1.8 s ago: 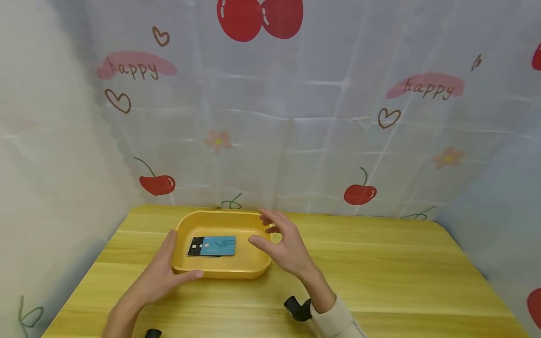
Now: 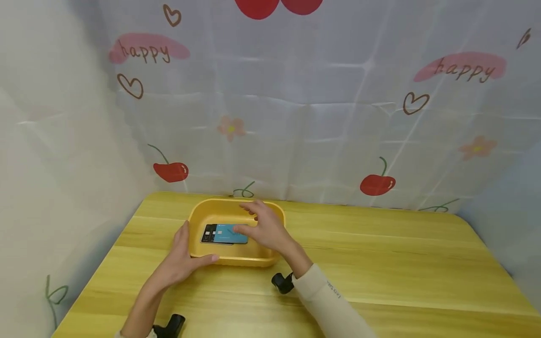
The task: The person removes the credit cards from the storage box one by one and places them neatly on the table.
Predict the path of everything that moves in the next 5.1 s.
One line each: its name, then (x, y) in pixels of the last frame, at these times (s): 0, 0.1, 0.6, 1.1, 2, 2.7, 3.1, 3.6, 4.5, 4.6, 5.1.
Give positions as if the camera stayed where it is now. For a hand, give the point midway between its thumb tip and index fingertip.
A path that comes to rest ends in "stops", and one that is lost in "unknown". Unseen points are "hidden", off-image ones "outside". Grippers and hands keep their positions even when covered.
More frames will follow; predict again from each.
right hand: (237, 217) (237, 218) (234, 226) (232, 230) (235, 234) (235, 235) (235, 236) (234, 234) (231, 229) (231, 227) (234, 225)

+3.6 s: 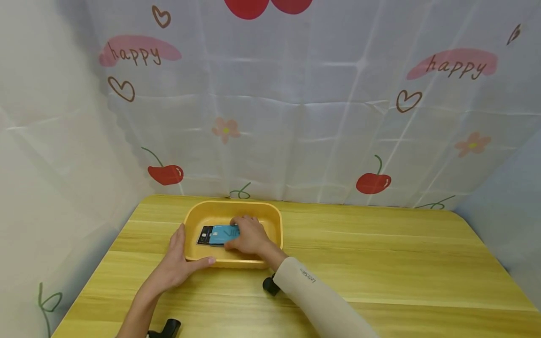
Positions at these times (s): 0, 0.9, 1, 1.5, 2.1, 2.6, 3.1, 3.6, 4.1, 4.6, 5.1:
blue VIP card: (227, 236) (224, 230) (224, 228) (227, 226) (244, 231) (252, 234) (266, 238) (284, 237) (301, 234) (304, 237) (302, 241)
right hand: (230, 236) (227, 230) (227, 229) (230, 227) (245, 231) (254, 235) (268, 239) (286, 238) (302, 234) (305, 236) (303, 240)

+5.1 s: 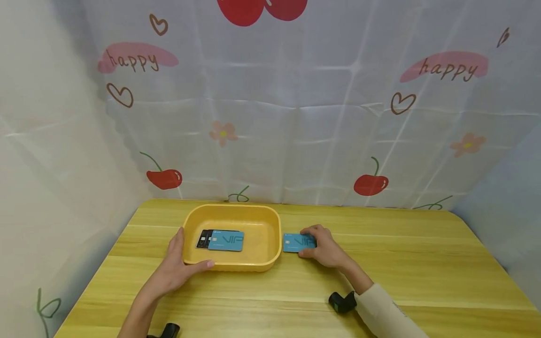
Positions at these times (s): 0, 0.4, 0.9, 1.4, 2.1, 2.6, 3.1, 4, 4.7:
right hand: (301, 243) (301, 243) (302, 243) (302, 243) (304, 242) (303, 238) (300, 226) (266, 224) (249, 225)

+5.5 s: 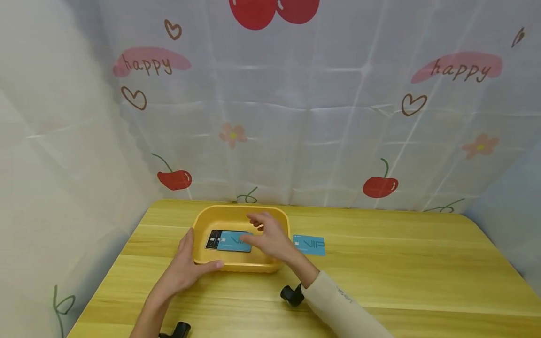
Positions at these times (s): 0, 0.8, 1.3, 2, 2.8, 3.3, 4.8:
blue VIP card: (235, 241) (235, 241) (235, 241) (235, 240) (235, 240) (234, 239) (248, 233)
right hand: (245, 226) (234, 235) (232, 239) (237, 241) (237, 242) (236, 241) (249, 234)

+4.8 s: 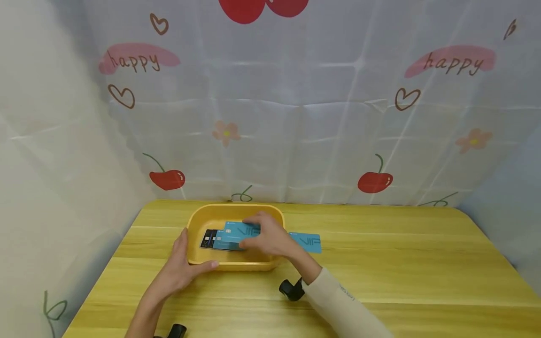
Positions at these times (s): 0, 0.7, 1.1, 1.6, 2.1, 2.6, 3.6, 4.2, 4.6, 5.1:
blue VIP card: (242, 232) (263, 237) (274, 237) (299, 235) (316, 239) (331, 242) (340, 244) stops
right hand: (243, 233) (264, 237) (274, 237) (297, 236) (314, 238) (331, 242) (341, 243) stops

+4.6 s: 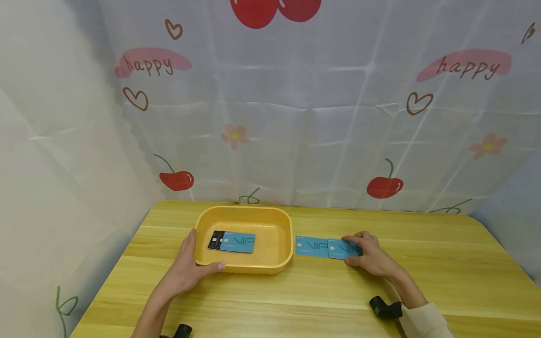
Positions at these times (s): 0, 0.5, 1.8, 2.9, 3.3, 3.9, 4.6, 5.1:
right hand: (345, 250) (346, 250) (343, 239) (304, 228) (287, 227) (259, 233) (242, 235) (238, 235)

